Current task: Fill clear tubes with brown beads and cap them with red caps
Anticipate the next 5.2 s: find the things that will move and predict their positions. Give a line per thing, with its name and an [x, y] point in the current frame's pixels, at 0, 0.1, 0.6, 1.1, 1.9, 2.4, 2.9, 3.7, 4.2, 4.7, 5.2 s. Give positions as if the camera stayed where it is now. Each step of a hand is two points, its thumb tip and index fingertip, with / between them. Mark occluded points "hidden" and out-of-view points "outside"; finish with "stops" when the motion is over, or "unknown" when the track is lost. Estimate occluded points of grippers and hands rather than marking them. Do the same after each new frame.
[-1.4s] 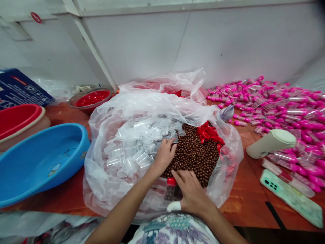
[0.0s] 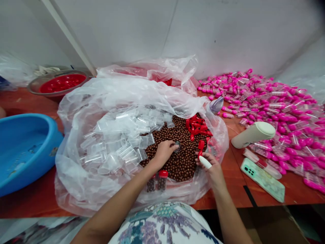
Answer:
clear plastic tube: [175, 146] [176, 144] [179, 139] [176, 147] [172, 158] [173, 162] [169, 170] [169, 171] [167, 175] [167, 178] [171, 169]
red flip cap: [201, 147] [200, 148] [197, 155] [196, 152] [181, 150] [175, 154] [171, 161] [172, 160] [169, 166] [168, 170] [175, 161]
left hand: [178, 146]/[178, 146] [179, 145]/[179, 145] [180, 140]/[180, 138] [176, 148]/[176, 145] [170, 162]/[172, 154] [171, 164]/[173, 155] [167, 155]/[175, 155] [167, 154]/[176, 154] [166, 161]/[173, 156] [167, 164]/[172, 158] [173, 168]/[171, 153]
right hand: [201, 159]/[201, 155] [199, 160]/[200, 156] [195, 163]/[201, 146] [195, 159]/[193, 152] [183, 155]/[180, 146] [173, 169]/[175, 151] [169, 177]/[169, 159] [168, 180]/[171, 157] [168, 182]/[168, 163] [166, 183]/[166, 166] [169, 179]/[174, 156]

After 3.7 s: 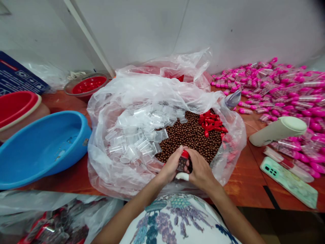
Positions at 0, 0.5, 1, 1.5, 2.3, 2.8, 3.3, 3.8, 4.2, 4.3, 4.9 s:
clear plastic tube: [182, 164] [180, 168] [180, 171] [184, 163] [182, 168] [176, 175] stops
red flip cap: [185, 155] [181, 160] [181, 163] [187, 155] [184, 160] [177, 166] stops
clear plastic tube: hidden hidden hidden hidden hidden [164, 132] [173, 138] [183, 139] [186, 136] [186, 135] [183, 138]
left hand: [181, 147]/[189, 148] [180, 153]/[187, 149] [181, 156]/[185, 151] [188, 160]/[185, 146] [190, 166]/[188, 157] [162, 141]/[169, 131] [172, 141]/[173, 135] [184, 142]/[182, 138] [188, 139]/[187, 133] [189, 139]/[187, 132] [188, 142]/[184, 134]
right hand: [182, 171]/[185, 150] [182, 173]/[182, 155] [180, 174]/[180, 158] [183, 171]/[188, 149] [188, 172]/[186, 162] [178, 180]/[177, 155] unknown

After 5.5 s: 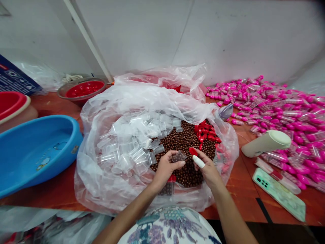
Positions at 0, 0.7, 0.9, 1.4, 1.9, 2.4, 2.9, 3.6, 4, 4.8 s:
clear plastic tube: [178, 158] [180, 161] [179, 161] [177, 160] [178, 162] [179, 163] [179, 164] [177, 172] [176, 170] [177, 176]
red flip cap: [193, 152] [192, 156] [194, 154] [188, 154] [187, 152] [184, 154] [182, 157] [179, 163] [178, 161] [179, 167]
left hand: [185, 163]/[180, 155] [186, 168]/[183, 160] [185, 167]/[181, 158] [174, 157]/[176, 156] [176, 159]/[179, 157] [177, 160]/[180, 158] [178, 161]/[180, 158] [177, 156]/[183, 165] [173, 155]/[182, 156] [179, 160]/[188, 165]
right hand: [195, 157]/[193, 148] [194, 162]/[190, 153] [196, 160]/[193, 152] [189, 159]/[187, 149] [189, 157]/[187, 149] [187, 160]/[184, 150] [189, 164]/[183, 153] [176, 178]/[177, 160] [194, 164]/[191, 162] [177, 182]/[180, 163]

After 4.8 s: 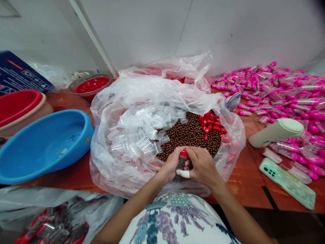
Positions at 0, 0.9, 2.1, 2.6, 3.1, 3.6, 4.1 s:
clear plastic tube: [182, 163] [187, 160] [166, 154] [170, 156] [175, 159] [178, 158] [182, 157]
red flip cap: [184, 154] [190, 155] hidden [29, 41] hidden hidden hidden
red flip cap: hidden hidden hidden hidden hidden [198, 130] [198, 139]
left hand: [184, 148]/[193, 153] [186, 157]/[190, 150] [160, 152]/[167, 149] unknown
right hand: [181, 168]/[184, 151] [188, 165]/[189, 151] unknown

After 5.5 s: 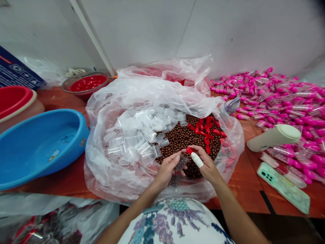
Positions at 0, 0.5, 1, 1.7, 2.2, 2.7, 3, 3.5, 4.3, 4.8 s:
clear plastic tube: [182, 161] [182, 162] [181, 162] [183, 162] [183, 163] [184, 164] [184, 166] [182, 171] [181, 171] [181, 174]
red flip cap: [190, 150] [193, 150] [194, 152] [187, 156] [185, 156] [185, 156] [183, 157] [183, 162] stops
left hand: [181, 156]/[186, 151] [180, 157]/[185, 151] [180, 158]/[185, 152] [181, 158]/[185, 152] [181, 159]/[185, 152] [181, 160]/[182, 150] [182, 161]/[183, 151] [180, 157]/[186, 154] [177, 155]/[190, 157] [180, 158]/[187, 153]
right hand: [193, 155]/[189, 148] [197, 155]/[193, 147] [197, 156]/[193, 149] [193, 160]/[187, 152] [191, 165]/[185, 153] [186, 168]/[187, 152] [185, 172]/[185, 154] [184, 178]/[185, 159] [182, 178]/[186, 158] [182, 180]/[184, 161]

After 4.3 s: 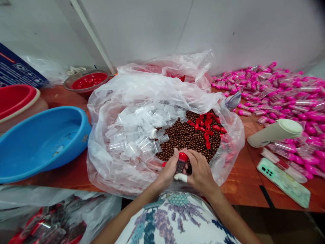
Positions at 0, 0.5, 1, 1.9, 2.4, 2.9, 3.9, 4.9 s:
clear plastic tube: [180, 166] [180, 168] [183, 174] stops
red flip cap: [182, 157] [182, 159] [183, 164] stops
clear plastic tube: hidden hidden [162, 131] [184, 142] [191, 143] [192, 143] [189, 149] [189, 152]
red flip cap: hidden hidden hidden [208, 139] [211, 139] [216, 144] [197, 143] [195, 147]
left hand: [176, 150]/[189, 153] [179, 152]/[186, 148] [169, 140]/[173, 133] [183, 143]/[183, 139] [190, 145]/[188, 141] [191, 145]/[189, 141] [189, 153]/[191, 148] [188, 155]/[191, 149]
right hand: [181, 172]/[185, 152] [181, 174]/[183, 156] [188, 168]/[186, 155] [212, 148]/[210, 140] [213, 148]/[214, 139] [213, 149]/[216, 142] [203, 147]/[198, 140] [202, 154]/[194, 143]

